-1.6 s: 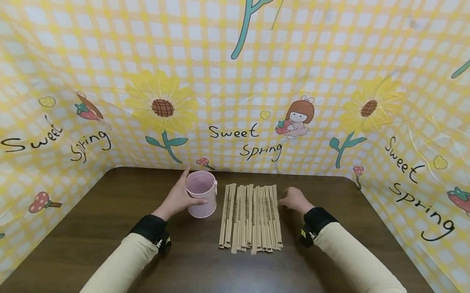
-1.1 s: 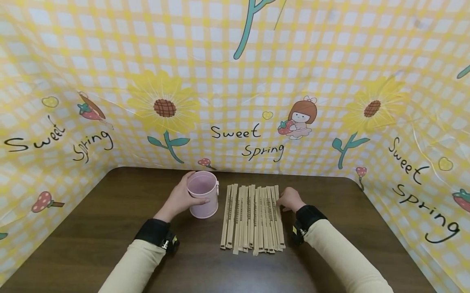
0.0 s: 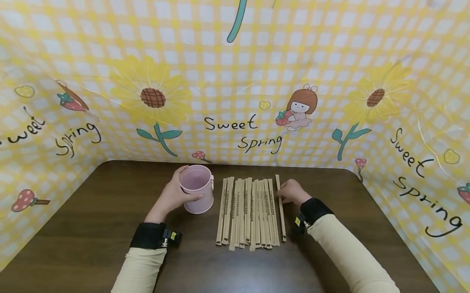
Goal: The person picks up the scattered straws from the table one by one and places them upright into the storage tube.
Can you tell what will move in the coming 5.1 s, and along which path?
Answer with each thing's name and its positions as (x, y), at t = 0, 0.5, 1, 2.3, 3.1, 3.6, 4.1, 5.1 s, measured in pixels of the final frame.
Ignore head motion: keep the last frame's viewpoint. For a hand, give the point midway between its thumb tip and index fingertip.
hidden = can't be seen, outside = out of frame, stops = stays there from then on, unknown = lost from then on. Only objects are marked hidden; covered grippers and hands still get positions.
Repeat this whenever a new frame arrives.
paper-wrapped straw: (281, 208) (278, 154) (243, 133) (210, 169) stops
paper-wrapped straw: (274, 212) (274, 212) (274, 212) (274, 212) (274, 212) (274, 210) (276, 208) (281, 159)
right hand: (273, 193) (273, 141) (240, 125) (207, 160) (260, 177) (264, 195) (268, 194) (274, 145)

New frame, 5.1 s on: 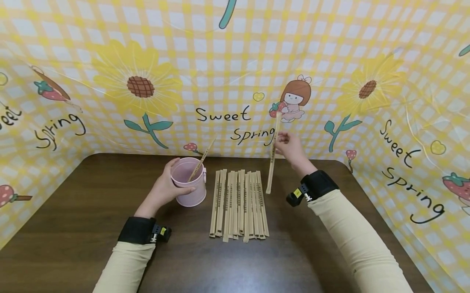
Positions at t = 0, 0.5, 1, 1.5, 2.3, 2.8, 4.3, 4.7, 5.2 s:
paper-wrapped straw: (274, 152) (252, 131) (222, 136) (210, 150) (204, 160) stops
paper-wrapped straw: (263, 203) (263, 203) (263, 203) (263, 203) (263, 203) (263, 203) (267, 199) (270, 176) (261, 133)
right hand: (268, 138) (251, 119) (220, 127) (205, 145) (200, 160) (227, 160) (255, 187) (261, 157) (256, 117)

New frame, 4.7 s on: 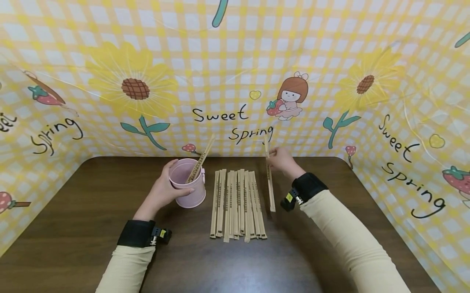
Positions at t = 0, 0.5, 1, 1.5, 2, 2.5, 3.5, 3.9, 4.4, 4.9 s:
paper-wrapped straw: (269, 175) (257, 132) (222, 135) (208, 140) (207, 155) (201, 161) stops
right hand: (260, 156) (253, 116) (219, 117) (204, 130) (203, 151) (197, 160) (241, 165) (251, 183) stops

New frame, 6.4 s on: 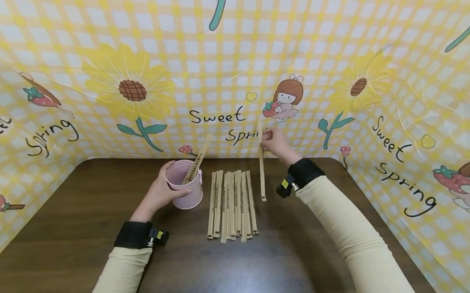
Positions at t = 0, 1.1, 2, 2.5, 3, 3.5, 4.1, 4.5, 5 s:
paper-wrapped straw: (261, 163) (203, 127) (196, 150) (196, 158) stops
right hand: (254, 138) (199, 109) (192, 139) (194, 148) (196, 153) (225, 144) (242, 175) (246, 186) (246, 187)

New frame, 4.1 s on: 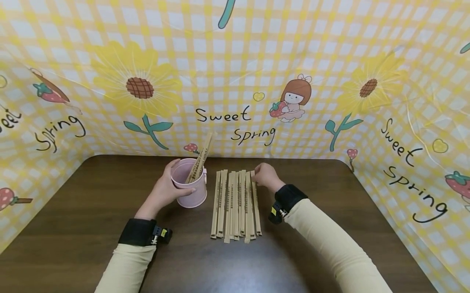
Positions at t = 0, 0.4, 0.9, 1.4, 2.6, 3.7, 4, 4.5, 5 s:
paper-wrapped straw: (256, 203) (256, 203) (256, 202) (259, 199) (262, 149) (202, 114) (201, 132) (200, 155) (200, 158)
right hand: (246, 175) (250, 186) (251, 187) (253, 185) (257, 137) (198, 104) (196, 122) (195, 147) (195, 158)

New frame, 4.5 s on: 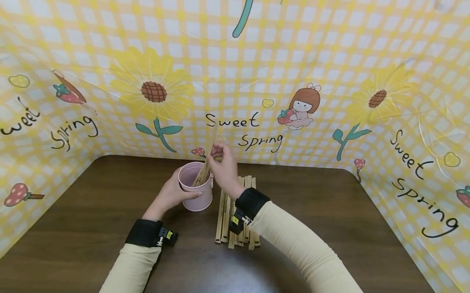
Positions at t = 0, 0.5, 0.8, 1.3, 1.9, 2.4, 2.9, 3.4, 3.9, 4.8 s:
paper-wrapped straw: (255, 211) (255, 211) (255, 211) (255, 211) (256, 211) (259, 211) (264, 208) (269, 182) (264, 146) (218, 138)
right hand: (204, 151) (203, 162) (208, 164) (242, 156) (250, 192) (254, 194) (257, 194) (262, 166) (258, 129) (216, 129)

